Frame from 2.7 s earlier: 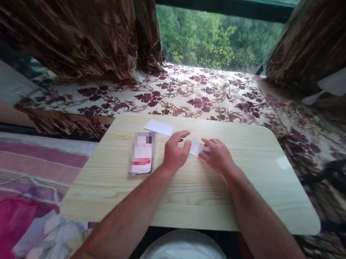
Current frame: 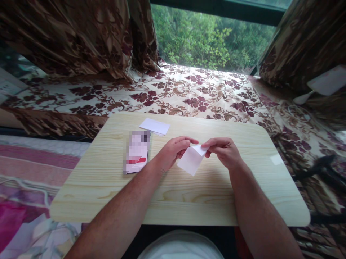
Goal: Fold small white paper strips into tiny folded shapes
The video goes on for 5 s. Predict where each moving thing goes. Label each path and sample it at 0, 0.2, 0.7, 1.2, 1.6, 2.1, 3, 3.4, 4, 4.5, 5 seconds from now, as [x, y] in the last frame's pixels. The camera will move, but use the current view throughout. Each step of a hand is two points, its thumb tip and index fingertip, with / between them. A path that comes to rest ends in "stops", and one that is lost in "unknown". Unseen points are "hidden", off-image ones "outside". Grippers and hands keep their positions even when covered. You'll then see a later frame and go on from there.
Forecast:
small white paper strip: [192, 159] [191, 160] [198, 155] [198, 154] [199, 158] [196, 154] [198, 156] [197, 154] [192, 145] [197, 149] [197, 149]
left hand: [192, 142]/[197, 143] [197, 150]/[197, 149] [197, 146]/[192, 149] [190, 143]/[191, 138] [185, 142]/[190, 139] [186, 140]/[190, 139] [186, 142]/[189, 139] [185, 140]/[187, 133] [192, 140]/[188, 141] [197, 147]/[195, 145] [197, 147]/[195, 144]
right hand: [207, 148]/[204, 147] [204, 149]/[200, 147] [201, 144]/[204, 148] [198, 146]/[192, 143] [198, 149]/[194, 145] [196, 149]/[190, 137] [199, 150]/[192, 145] [200, 151]/[193, 146] [199, 151]/[192, 139] [201, 142]/[199, 136] [200, 141]/[199, 136]

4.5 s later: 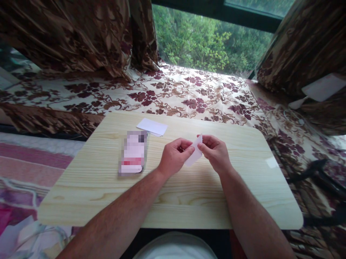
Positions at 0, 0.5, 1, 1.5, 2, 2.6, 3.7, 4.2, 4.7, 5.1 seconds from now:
right hand: [199, 144]/[197, 137] [198, 143]/[197, 138] [198, 143]/[197, 139] [198, 144]/[197, 139] [197, 144]/[197, 143] [200, 141]/[201, 147] [199, 141]/[201, 148] [199, 142]/[201, 148] [201, 141]/[203, 146] [201, 141]/[203, 145]

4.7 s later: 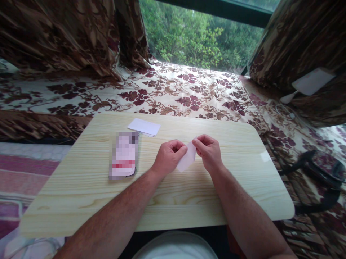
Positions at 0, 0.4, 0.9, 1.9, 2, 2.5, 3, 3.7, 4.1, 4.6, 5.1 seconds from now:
small white paper strip: [187, 156] [187, 157] [188, 157] [186, 154] [185, 154] [184, 150] [183, 148] [181, 148] [182, 148] [183, 148] [185, 154]
left hand: [188, 148]/[186, 152] [189, 148]/[186, 152] [188, 149]/[184, 154] [186, 146]/[184, 151] [185, 145]/[183, 150] [183, 144]/[182, 148] [181, 142]/[180, 147] [180, 141]/[178, 145] [181, 142]/[179, 146] [182, 142]/[180, 146] [185, 145]/[183, 150]
right hand: [194, 140]/[196, 144] [194, 140]/[196, 144] [196, 139]/[197, 143] [190, 143]/[193, 149] [189, 143]/[192, 150] [187, 145]/[190, 153] [187, 146]/[189, 153] [187, 148]/[190, 157] [185, 149]/[189, 160] [185, 149]/[189, 162] [188, 145]/[192, 157]

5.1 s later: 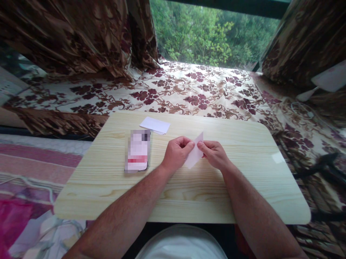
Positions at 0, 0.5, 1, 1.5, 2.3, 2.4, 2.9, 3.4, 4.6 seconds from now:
right hand: [198, 143]/[202, 155] [200, 142]/[201, 153] [202, 141]/[203, 151] [203, 141]/[201, 148] [205, 140]/[201, 147] [205, 140]/[202, 148] [207, 137]/[207, 149] [201, 141]/[202, 146] [200, 144]/[201, 145]

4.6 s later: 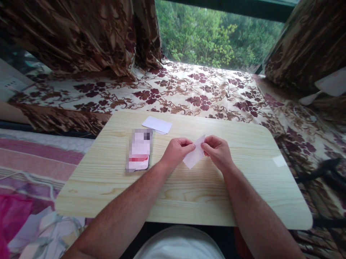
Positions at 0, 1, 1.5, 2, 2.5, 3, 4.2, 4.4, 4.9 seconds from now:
left hand: [197, 146]/[195, 148] [196, 146]/[196, 146] [196, 145]/[195, 147] [191, 138]/[190, 140] [198, 144]/[196, 141] [196, 141]/[192, 139] [198, 143]/[193, 141] [198, 144]/[194, 141] [197, 143]/[195, 144]

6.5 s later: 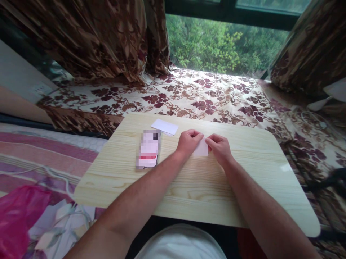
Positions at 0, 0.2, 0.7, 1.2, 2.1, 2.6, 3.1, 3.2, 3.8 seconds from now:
small white paper strip: [201, 147] [201, 145] [202, 145] [202, 144] [203, 143] stops

